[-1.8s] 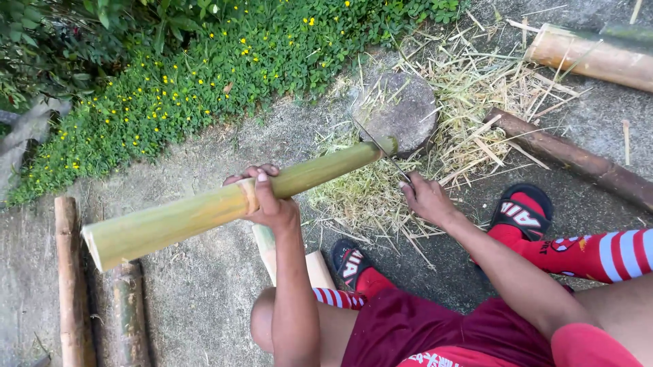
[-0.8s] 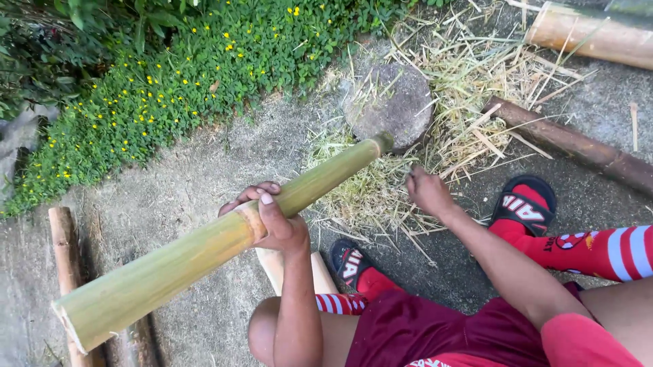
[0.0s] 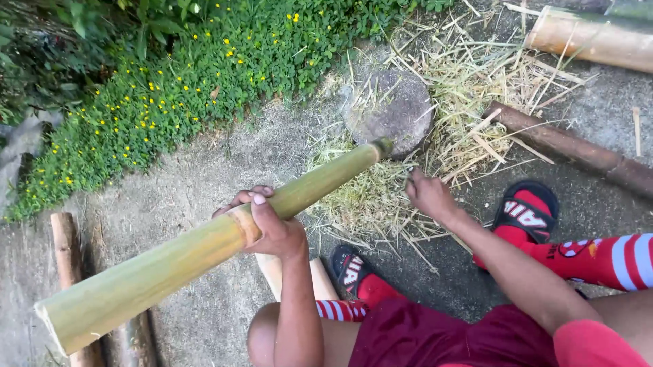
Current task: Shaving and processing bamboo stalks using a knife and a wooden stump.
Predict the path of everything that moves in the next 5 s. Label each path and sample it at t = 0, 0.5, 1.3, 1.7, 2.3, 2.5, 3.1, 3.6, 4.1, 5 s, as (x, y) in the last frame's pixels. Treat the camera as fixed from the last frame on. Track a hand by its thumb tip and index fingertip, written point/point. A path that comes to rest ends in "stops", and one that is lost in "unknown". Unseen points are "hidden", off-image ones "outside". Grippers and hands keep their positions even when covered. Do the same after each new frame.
left hand: (258, 199)/(228, 206) (260, 195)/(230, 204) (258, 194)/(228, 201) (256, 194)/(234, 203) (257, 194)/(235, 202) (256, 192)/(240, 200) (254, 190)/(235, 199) (251, 193)/(235, 203) (254, 193)/(241, 202) (255, 194)/(233, 207)

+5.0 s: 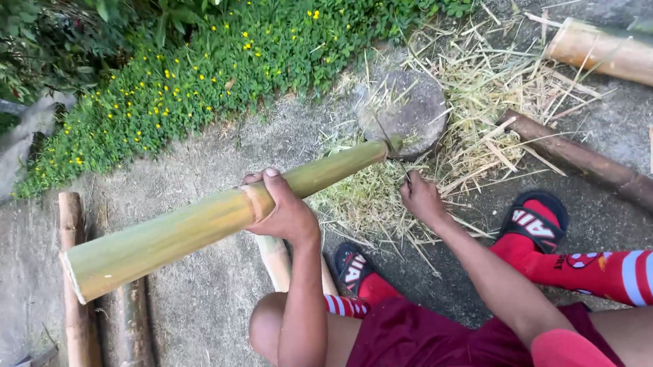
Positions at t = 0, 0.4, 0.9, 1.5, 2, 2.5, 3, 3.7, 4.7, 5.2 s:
shaved green-yellow bamboo stalk: (250, 204) (249, 203) (247, 203) (246, 205) (247, 206) (252, 205) (258, 218) (256, 217) (250, 217) (250, 224)
long dark-bladed knife: (393, 152) (395, 157) (392, 153) (389, 154) (392, 154) (404, 155) (406, 156) (387, 155) stops
left hand: (270, 173)/(248, 184) (269, 172)/(251, 181) (268, 172)/(247, 181) (267, 174)/(244, 184) (266, 174)/(243, 187) (279, 192)/(237, 181) (290, 201)/(257, 193) (281, 200)/(250, 195) (276, 196)/(247, 194) (276, 202)/(248, 200)
right hand: (407, 183)/(409, 183) (411, 187)/(411, 189) (408, 190)/(408, 191) (407, 190)/(407, 193) (409, 190)/(409, 188) (420, 188)/(419, 187) (422, 186)/(421, 184) (408, 181)/(409, 190) (413, 188)/(412, 196) (407, 184)/(408, 188)

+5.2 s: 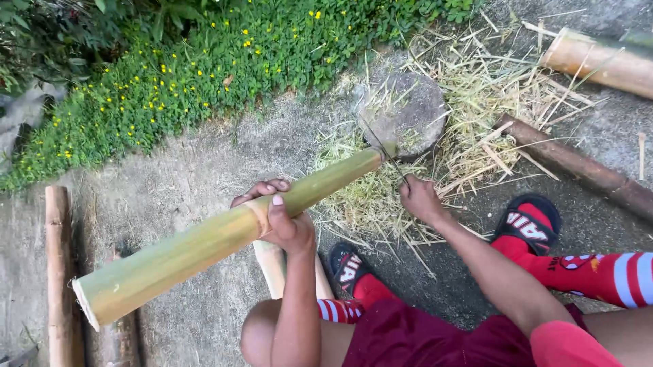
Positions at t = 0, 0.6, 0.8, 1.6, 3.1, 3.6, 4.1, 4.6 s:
long dark-bladed knife: (386, 154) (400, 158) stops
left hand: (278, 198)/(249, 196) (276, 196)/(248, 193) (271, 193)/(245, 192) (271, 198)/(241, 194) (268, 189)/(245, 192) (269, 195)/(241, 196) (267, 193)/(242, 196) (271, 188)/(246, 194)
right hand: (405, 185)/(405, 189) (413, 187)/(410, 185) (414, 191)/(412, 195) (414, 192)/(413, 194) (414, 186)/(413, 192) (417, 186)/(416, 188) (417, 190)/(415, 195) (410, 188)/(408, 190)

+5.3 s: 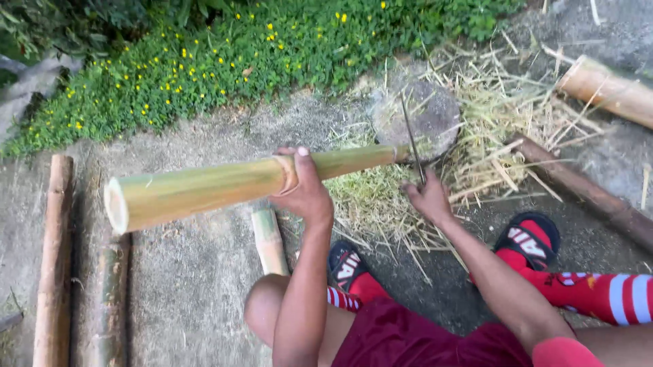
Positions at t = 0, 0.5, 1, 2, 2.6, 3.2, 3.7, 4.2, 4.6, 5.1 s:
shaved green-yellow bamboo stalk: (279, 175) (338, 132) (367, 92) (316, 175) (265, 196) (273, 204) (274, 211) (281, 222) (276, 214) (280, 207)
long dark-bladed knife: (413, 146) (377, 101) (398, 112) (376, 127) (395, 149) (404, 158) (409, 150) (397, 150) (410, 148) (402, 150)
left hand: (302, 150)/(288, 154) (345, 264)/(334, 258) (300, 361)/(295, 357) (349, 180)/(321, 153) (312, 177)/(295, 168) (321, 184)/(304, 174) (322, 188)/(303, 180) (329, 197)/(311, 188) (317, 191)/(293, 180) (320, 178)/(303, 172)
right hand: (405, 183)/(417, 170) (371, 167)/(382, 136) (381, 153)/(388, 135) (378, 184)/(387, 143) (418, 178)/(416, 182) (420, 173)/(424, 180) (425, 169)/(426, 174) (419, 174)/(421, 177) (426, 181)/(426, 177) (417, 174)/(421, 181)

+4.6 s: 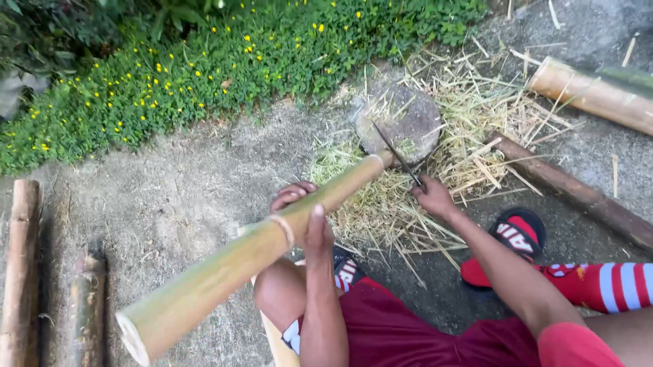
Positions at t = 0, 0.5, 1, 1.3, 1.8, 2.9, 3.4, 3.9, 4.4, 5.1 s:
shaved green-yellow bamboo stalk: (276, 234) (278, 226) (281, 220) (278, 219) (279, 221) (289, 223) (294, 223) (292, 218) (294, 223) (281, 217)
long dark-bladed knife: (398, 157) (391, 159) (386, 162) (389, 160) (387, 163) (402, 173) stops
left hand: (319, 208)/(292, 197) (319, 193)/(300, 187) (326, 189)/(307, 185) (322, 188)/(302, 183) (324, 190)/(303, 185) (337, 197)/(319, 187) (347, 200)/(326, 188) (343, 194)/(326, 182) (347, 199)/(328, 187) (333, 192)/(311, 181)
right hand: (415, 188)/(415, 184) (407, 183)/(411, 189) (407, 183)/(405, 181) (407, 185)/(411, 189) (407, 187)/(405, 193) (424, 200)/(428, 202) (431, 203)/(434, 204) (423, 211)/(425, 208) (427, 203)/(430, 207) (423, 208)/(426, 207)

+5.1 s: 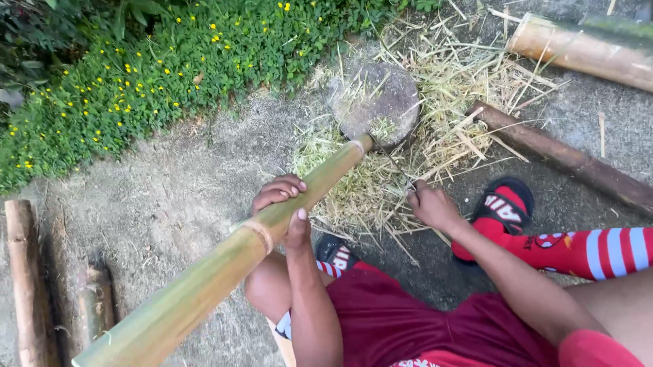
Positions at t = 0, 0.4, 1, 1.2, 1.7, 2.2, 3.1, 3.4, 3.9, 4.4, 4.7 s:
shaved green-yellow bamboo stalk: (253, 240) (253, 239) (250, 237) (249, 240) (240, 238) (243, 231) (244, 222) (240, 223) stops
left hand: (305, 208)/(283, 196) (301, 205)/(278, 198) (298, 204)/(275, 195) (293, 201)/(271, 197) (284, 199)/(260, 197) (284, 194)/(260, 193) (283, 182)/(258, 182) (277, 184)/(255, 186) (274, 182)/(258, 185) (276, 190)/(254, 191) (280, 192)/(257, 190)
right hand: (413, 199)/(417, 196) (407, 202)/(408, 188) (415, 196)/(418, 193) (410, 200)/(408, 179) (411, 208)/(409, 181) (403, 204)/(404, 179) (407, 209)/(406, 185) (409, 208)/(407, 183) (407, 201)/(403, 178) stops

